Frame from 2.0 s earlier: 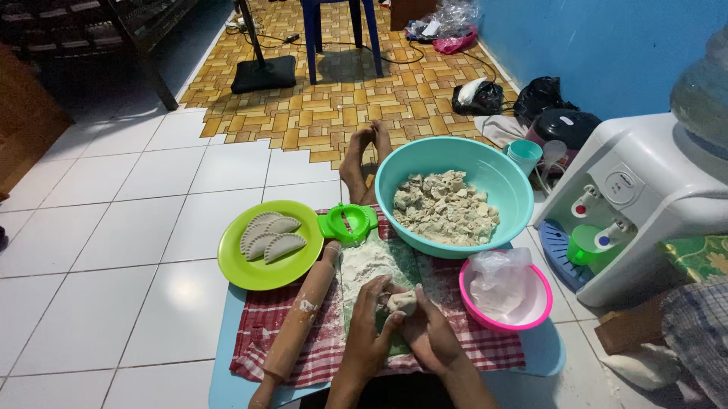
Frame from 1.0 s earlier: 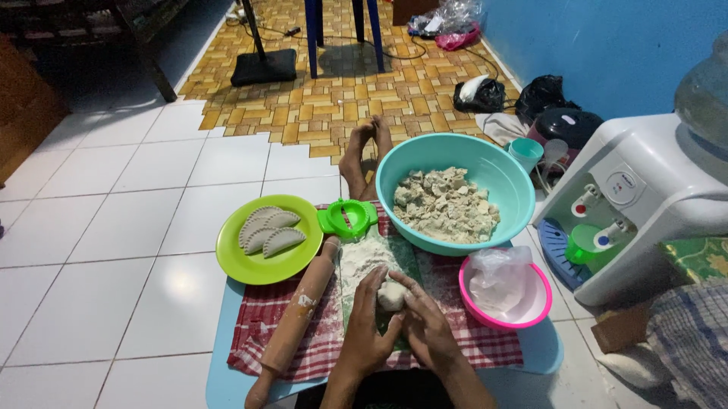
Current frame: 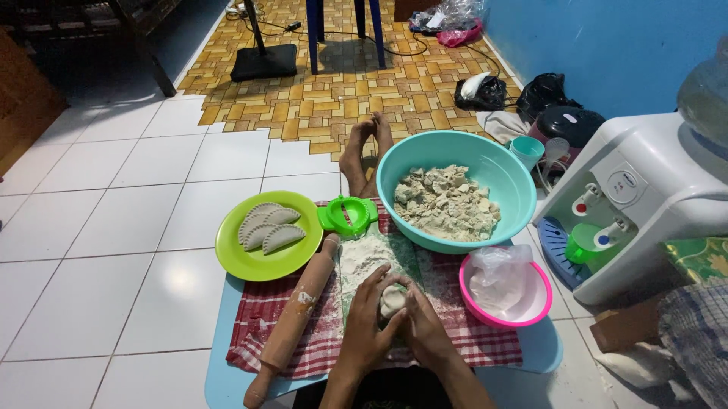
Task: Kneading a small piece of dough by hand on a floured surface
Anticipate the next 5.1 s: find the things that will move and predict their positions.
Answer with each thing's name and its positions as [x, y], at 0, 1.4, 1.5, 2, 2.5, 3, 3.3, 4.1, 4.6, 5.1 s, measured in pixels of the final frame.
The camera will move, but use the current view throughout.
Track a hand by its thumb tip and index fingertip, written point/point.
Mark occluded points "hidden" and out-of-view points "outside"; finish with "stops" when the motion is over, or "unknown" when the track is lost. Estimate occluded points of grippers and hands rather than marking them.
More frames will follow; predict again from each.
small lump of pale dough: [394, 300] [395, 301] [395, 300] [397, 311] [395, 312] [409, 294] [411, 295] [398, 291] [390, 289] [405, 303]
left hand: [406, 313]/[396, 277] [403, 312]/[398, 275] [404, 313]/[399, 277] [414, 329]/[411, 298] [406, 347]/[405, 277] [410, 322]/[398, 273] [402, 310]/[393, 270] [398, 309]/[391, 271] [390, 303]/[384, 269] [385, 301]/[384, 268]
right hand: [409, 292]/[388, 277] [398, 298]/[385, 300] [402, 296]/[388, 299] [410, 299]/[387, 305] [395, 319]/[381, 311] [414, 292]/[405, 294] [408, 302]/[392, 275] [407, 320]/[412, 304] [404, 295]/[396, 277] [400, 311]/[404, 288]

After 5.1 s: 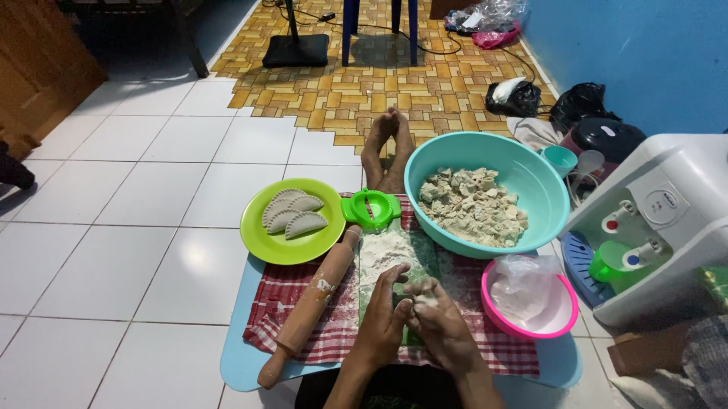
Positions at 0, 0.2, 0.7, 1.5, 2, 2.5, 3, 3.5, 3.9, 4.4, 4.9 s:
small lump of pale dough: [425, 302] [431, 314] [448, 315] [384, 298] [395, 293] [435, 300] [425, 295] [413, 290] [415, 290] [415, 294] [401, 295]
left hand: [409, 298]/[408, 265] [407, 297]/[409, 267] [417, 299]/[413, 270] [395, 292]/[400, 288] [386, 300]/[398, 286] [431, 334]/[432, 279] [418, 307]/[420, 280] [417, 306]/[416, 269] [415, 304]/[413, 271] [434, 324]/[415, 269] [407, 309]/[405, 285]
right hand: [420, 310]/[425, 287] [428, 309]/[428, 303] [455, 284]/[447, 316] [412, 303]/[395, 294] [423, 299]/[407, 277] [451, 283]/[421, 287] [451, 294]/[446, 331] [422, 307]/[412, 274] [420, 305]/[422, 276] [428, 295]/[425, 285] [436, 293]/[426, 284]

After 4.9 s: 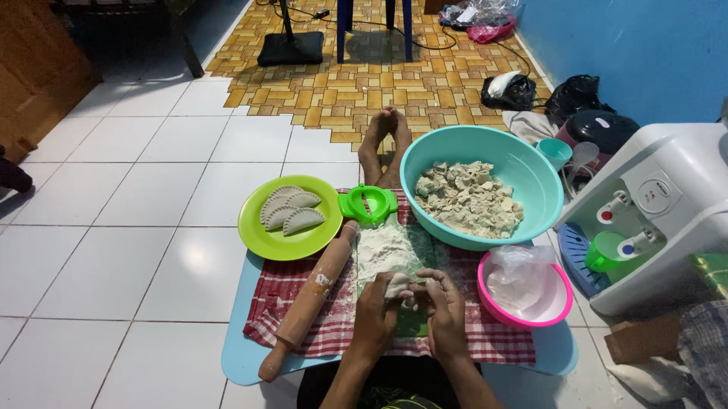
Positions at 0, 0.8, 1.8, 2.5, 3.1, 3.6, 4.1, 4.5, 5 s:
small lump of pale dough: [396, 286] [415, 288] [419, 291] [416, 290] [420, 288] [410, 283] [416, 290] [417, 292] [413, 296]
left hand: [401, 299]/[400, 276] [408, 312]/[407, 259] [422, 318]/[419, 266] [424, 314]/[422, 268] [424, 308]/[419, 268] [408, 292]/[415, 273] [428, 309]/[409, 273] [423, 307]/[416, 279] [430, 315]/[420, 278]
right hand: [429, 283]/[419, 275] [425, 293]/[406, 281] [434, 287]/[414, 274] [421, 286]/[418, 264] [441, 276]/[407, 257] [422, 284]/[403, 263] [434, 282]/[405, 282] [419, 292]/[404, 285] [431, 299]/[414, 289]

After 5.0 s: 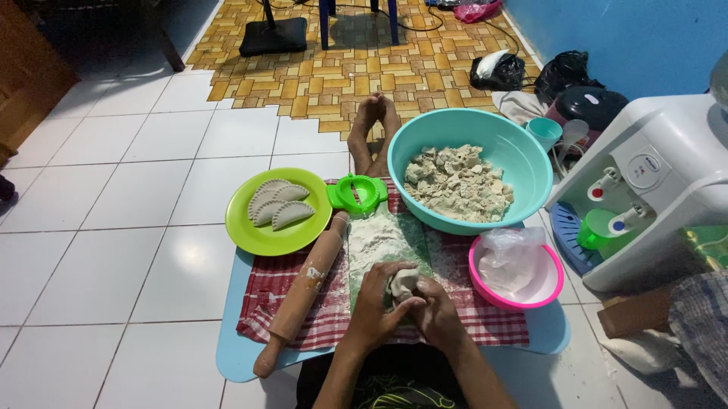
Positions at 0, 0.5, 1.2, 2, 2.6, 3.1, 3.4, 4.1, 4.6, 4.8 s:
left hand: [421, 301]/[410, 266] [413, 296]/[415, 280] [416, 299]/[410, 253] [405, 286]/[397, 251] [412, 295]/[414, 257] [413, 296]/[406, 253] [413, 294]/[409, 253] [415, 295]/[405, 251] [411, 292]/[410, 253] [412, 293]/[413, 257]
right hand: [424, 287]/[406, 277] [415, 281]/[396, 278] [405, 283]/[390, 272] [423, 275]/[403, 266] [400, 286]/[390, 269] [425, 276]/[405, 262] [405, 284]/[404, 255] [409, 293]/[406, 269] [405, 284]/[399, 263] [404, 288]/[399, 267]

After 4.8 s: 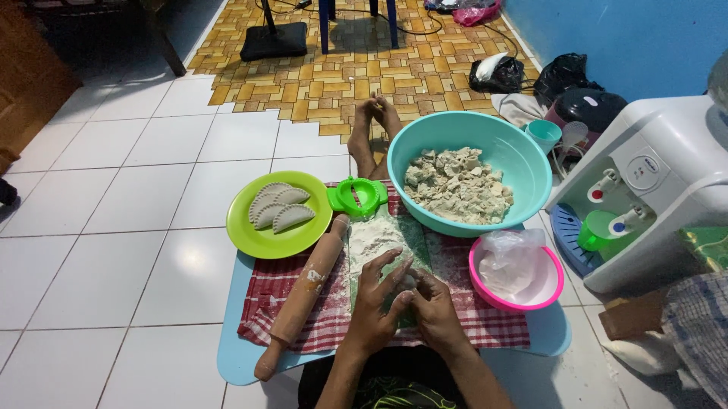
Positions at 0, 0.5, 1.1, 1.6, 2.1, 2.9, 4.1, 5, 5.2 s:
small lump of pale dough: [408, 281] [408, 278] [404, 288] [395, 281] [376, 277] [422, 286] [397, 281] stops
left hand: [412, 295]/[413, 259] [409, 292]/[401, 252] [408, 292]/[401, 253] [411, 292]/[396, 253] [388, 277]/[385, 277] [414, 297]/[404, 254] [412, 289]/[403, 265] [402, 287]/[392, 251] [404, 292]/[387, 247]
right hand: [404, 290]/[398, 269] [414, 277]/[400, 267] [403, 290]/[397, 270] [435, 266]/[403, 252] [423, 273]/[394, 257] [408, 280]/[407, 255] [434, 273]/[395, 252] [402, 286]/[388, 268] [403, 286]/[386, 273]

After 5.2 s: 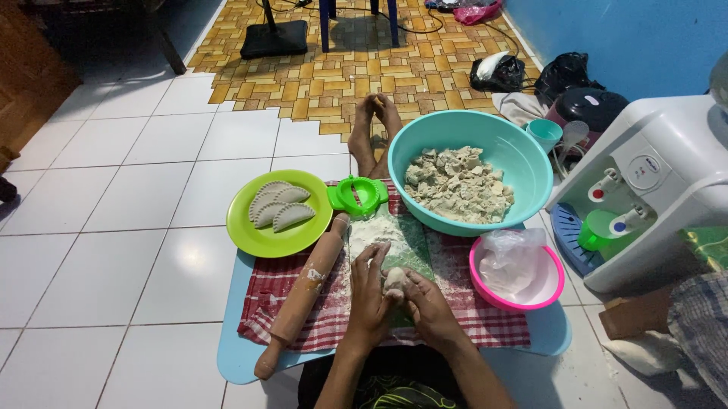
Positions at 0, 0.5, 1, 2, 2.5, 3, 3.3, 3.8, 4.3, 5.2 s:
small lump of pale dough: [396, 282] [427, 290] [419, 274] [399, 275] [397, 277] [397, 277] [402, 276] [402, 279] [406, 266] [397, 276]
left hand: [406, 289]/[389, 244] [394, 280]/[398, 254] [411, 284]/[402, 259] [407, 284]/[403, 265] [400, 277]/[402, 270] [400, 280]/[403, 267] [391, 279]/[407, 263] [397, 276]/[401, 252] stops
right hand: [404, 284]/[387, 270] [441, 261]/[427, 291] [440, 264]/[414, 261] [422, 272]/[399, 258] [417, 275]/[396, 257] [415, 276]/[396, 259] [418, 272]/[401, 256] [400, 286]/[394, 277] [403, 284]/[402, 257] [422, 274]/[407, 274]

